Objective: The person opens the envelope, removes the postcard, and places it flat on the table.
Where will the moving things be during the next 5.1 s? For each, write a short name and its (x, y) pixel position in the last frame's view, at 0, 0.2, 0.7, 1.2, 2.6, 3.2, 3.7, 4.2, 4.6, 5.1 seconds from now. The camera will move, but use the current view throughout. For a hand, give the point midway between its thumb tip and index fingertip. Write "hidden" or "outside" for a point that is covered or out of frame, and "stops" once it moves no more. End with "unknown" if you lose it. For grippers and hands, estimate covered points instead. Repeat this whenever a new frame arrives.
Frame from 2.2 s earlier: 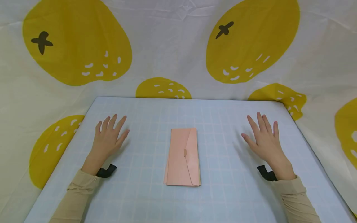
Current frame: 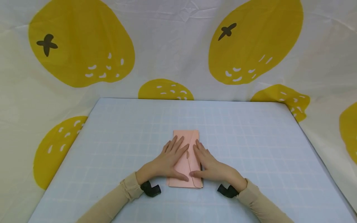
right hand: (192, 159) (192, 160) (191, 162) (191, 162) (202, 160) stops

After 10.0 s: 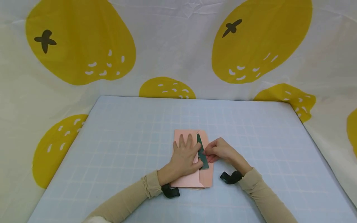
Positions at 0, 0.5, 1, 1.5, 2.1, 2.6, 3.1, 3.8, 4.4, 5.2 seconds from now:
dark green postcard with white text: (202, 154) (203, 157) (205, 157) (205, 156) (211, 156) (216, 155) (220, 156) (229, 157) (232, 157) (234, 157)
right hand: (204, 155) (212, 161) (213, 156) (213, 156) (221, 155) (226, 155) (230, 155) (239, 157) (242, 157) (245, 158)

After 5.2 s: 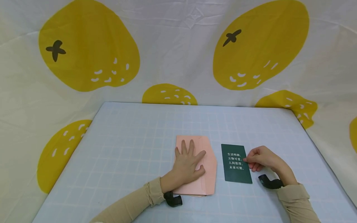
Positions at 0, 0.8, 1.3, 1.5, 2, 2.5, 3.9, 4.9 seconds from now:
pink envelope: (191, 164) (191, 164) (191, 164) (191, 164) (193, 163) (195, 162) (210, 160) (214, 160)
dark green postcard with white text: (236, 163) (236, 163) (236, 163) (236, 163) (236, 163) (237, 163) (252, 159) (254, 157)
left hand: (203, 159) (206, 160) (205, 176) (202, 181) unknown
right hand: (247, 163) (235, 151) (226, 165) (226, 169) (226, 168) (228, 167) (243, 163) (248, 163)

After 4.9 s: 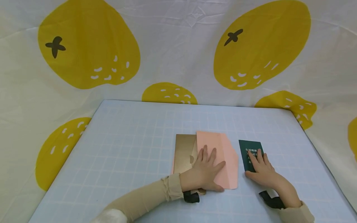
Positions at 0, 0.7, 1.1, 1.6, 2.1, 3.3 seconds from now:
pink envelope: (214, 159) (221, 158) (225, 155) (227, 150) (230, 145) (232, 143)
dark green postcard with white text: (254, 157) (260, 155) (263, 152) (267, 147) (269, 144) (272, 141)
left hand: (225, 178) (232, 176) (235, 172) unknown
right hand: (247, 163) (255, 160) (260, 157) (264, 152) (266, 148) (272, 151)

